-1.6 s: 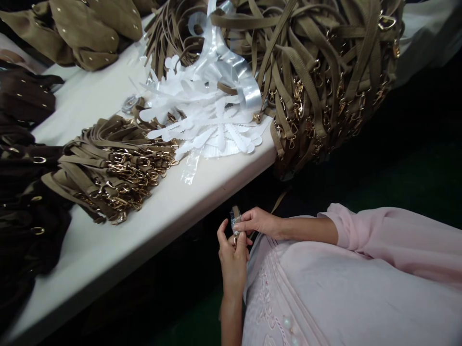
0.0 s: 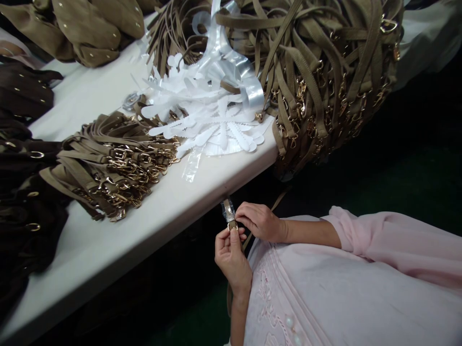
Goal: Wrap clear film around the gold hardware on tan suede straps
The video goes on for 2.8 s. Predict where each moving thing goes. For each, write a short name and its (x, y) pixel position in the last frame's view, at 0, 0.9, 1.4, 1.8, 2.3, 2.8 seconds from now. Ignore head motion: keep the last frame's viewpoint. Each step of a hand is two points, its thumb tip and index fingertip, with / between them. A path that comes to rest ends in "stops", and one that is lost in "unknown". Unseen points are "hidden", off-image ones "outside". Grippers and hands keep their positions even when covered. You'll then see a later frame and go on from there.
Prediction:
tan suede strap with gold hardware: (232, 226) (231, 224) (233, 225) (236, 224) (240, 219) (240, 231)
clear plastic film strip: (229, 210) (227, 209) (228, 210) (236, 208) (238, 223) (240, 210)
left hand: (234, 229)/(231, 230) (233, 229)/(232, 229) (234, 229)/(232, 228) (237, 228)/(239, 224) (240, 226)/(232, 218) (240, 237)/(244, 245)
right hand: (240, 218)/(237, 221) (240, 221)/(235, 220) (239, 219)/(239, 221) (242, 227)/(241, 227) (247, 234)/(244, 233) (245, 223)/(245, 220)

